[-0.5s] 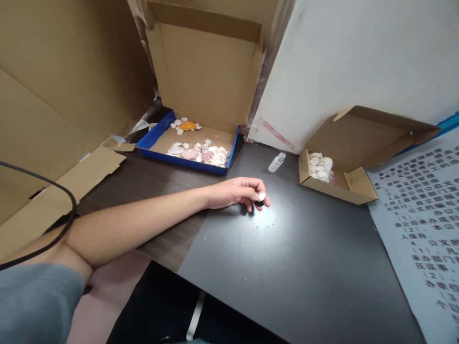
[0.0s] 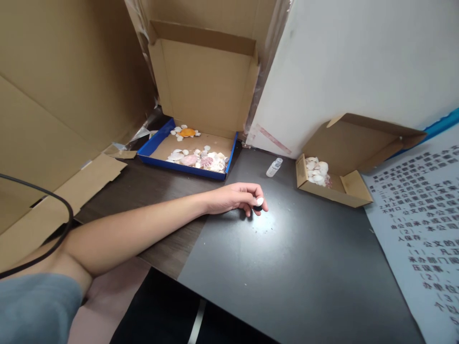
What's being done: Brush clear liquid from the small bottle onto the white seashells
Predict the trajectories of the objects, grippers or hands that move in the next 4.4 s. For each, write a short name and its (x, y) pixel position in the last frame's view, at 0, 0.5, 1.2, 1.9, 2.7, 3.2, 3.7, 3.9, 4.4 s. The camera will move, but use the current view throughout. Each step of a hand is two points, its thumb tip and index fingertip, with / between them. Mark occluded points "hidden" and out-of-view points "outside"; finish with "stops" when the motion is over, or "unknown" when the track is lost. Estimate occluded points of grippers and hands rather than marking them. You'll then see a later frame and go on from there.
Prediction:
small white seashell: (260, 201) (257, 198) (262, 198) (258, 187) (256, 189) (256, 191) stops
black cap with applicator brush: (257, 208) (257, 204) (276, 201) (282, 202) (282, 201) (279, 198) (280, 198) (280, 198) (276, 201)
left hand: (263, 205)/(258, 204) (263, 201)/(258, 201) (265, 203)/(262, 204) (259, 188)/(255, 192) (260, 188)/(253, 193) (260, 189)/(253, 195) (261, 192)/(255, 197) stops

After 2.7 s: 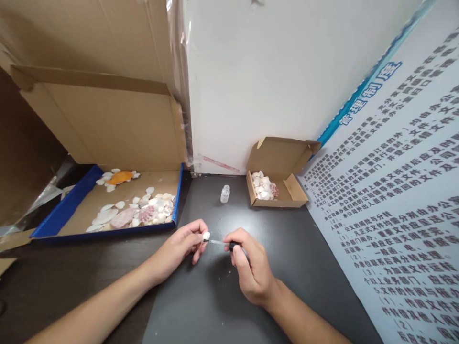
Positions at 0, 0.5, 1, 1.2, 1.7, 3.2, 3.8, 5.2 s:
small white seashell: (206, 236) (206, 238) (209, 238) (208, 239) (208, 240) (210, 239) (186, 225) hidden
black cap with applicator brush: (230, 246) (229, 240) (231, 238) (231, 238) (229, 240) (232, 241) (239, 237) (235, 239)
left hand: (208, 234)/(204, 241) (209, 236)/(205, 243) (211, 238)/(207, 244) (212, 239)/(206, 246) (211, 241)/(207, 247) (211, 242)/(208, 239) (189, 230)/(186, 224) (127, 206)/(127, 203)
right hand: (237, 247)/(224, 244) (233, 242)/(223, 241) (236, 239)/(225, 236) (236, 236)/(226, 237) (228, 243)/(224, 246) (229, 242)/(228, 247) (230, 234)/(233, 241) (228, 238)/(231, 247)

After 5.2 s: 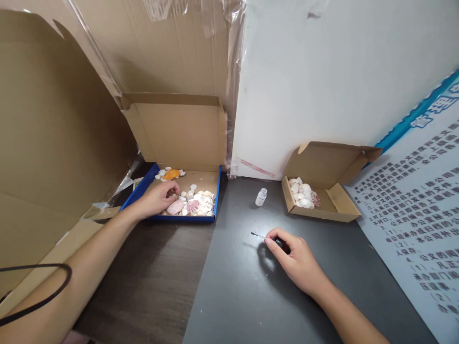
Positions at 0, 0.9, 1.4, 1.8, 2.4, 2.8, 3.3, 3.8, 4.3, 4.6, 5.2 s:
small white seashell: hidden (156, 197) (178, 191) (250, 223) (252, 223) stops
black cap with applicator brush: (274, 242) (272, 241) (271, 241) (278, 226) (276, 231) (272, 233) (274, 231) (272, 236) (274, 229) stops
left hand: (179, 197)/(177, 195) (157, 200)/(160, 197) (184, 192)/(180, 194) (259, 225)/(250, 231) (263, 224)/(251, 229) (265, 229)/(252, 231) (260, 226)/(250, 230) (256, 229)/(250, 231) (259, 227)/(251, 231) stops
right hand: (267, 239)/(269, 249) (265, 241)/(269, 251) (265, 240)/(266, 249) (275, 222)/(275, 232) (268, 227)/(273, 238) (266, 230)/(272, 240) (268, 228)/(273, 239) (266, 232)/(272, 242) (269, 227)/(275, 238) (270, 226)/(275, 237) (267, 228)/(272, 235)

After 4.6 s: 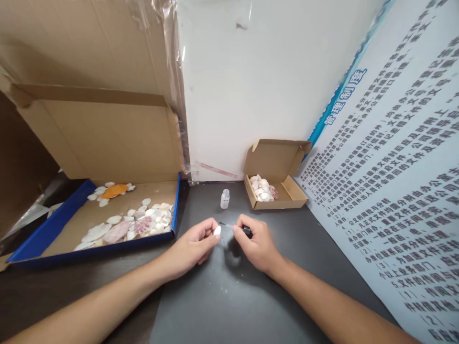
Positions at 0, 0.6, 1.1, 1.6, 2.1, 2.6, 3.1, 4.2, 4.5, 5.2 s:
black cap with applicator brush: (240, 229) (237, 231) (235, 232) (236, 231) (234, 238) (236, 232) stops
right hand: (233, 229)/(240, 239) (231, 232)/(237, 237) (229, 232)/(231, 237) (230, 232)/(232, 237) (227, 237)/(227, 242) (228, 234)/(230, 238) (228, 234)/(231, 239) (230, 237)/(229, 239) (231, 240)/(232, 243) (235, 237)/(239, 241)

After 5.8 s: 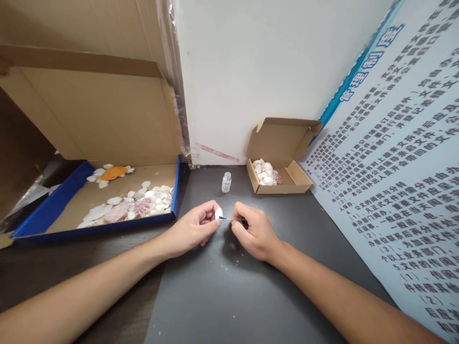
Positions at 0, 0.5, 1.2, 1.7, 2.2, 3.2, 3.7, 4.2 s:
left hand: (229, 219)/(218, 223) (227, 220)/(218, 224) (228, 217)/(218, 221) (223, 220)/(216, 220) (222, 220)/(216, 220) (219, 215)/(212, 218) stops
right hand: (236, 222)/(240, 225) (234, 225)/(240, 228) (231, 216)/(223, 217) (228, 223)/(234, 230) (234, 224)/(246, 234) stops

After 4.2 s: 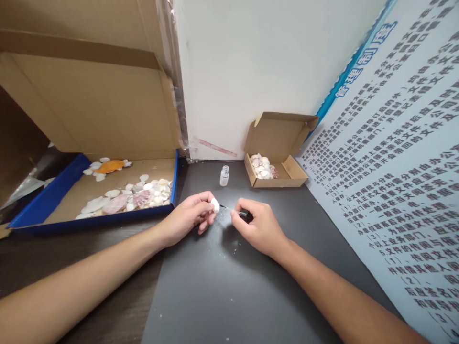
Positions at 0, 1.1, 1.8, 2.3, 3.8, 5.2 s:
black cap with applicator brush: (238, 212) (238, 217) (247, 206) (263, 193) (264, 189) (267, 188)
small clear bottle: (224, 176) (224, 176) (224, 176) (225, 177) (243, 198) (243, 197)
left hand: (218, 207)/(212, 211) (219, 207)/(213, 212) (215, 195)/(219, 197) (230, 181)/(225, 183) (245, 202)/(236, 200) (247, 202)/(239, 200)
right hand: (232, 215)/(242, 224) (230, 216)/(241, 226) (240, 205)/(248, 214) (257, 189)/(265, 199) (259, 187)/(267, 193) (259, 186)/(269, 194)

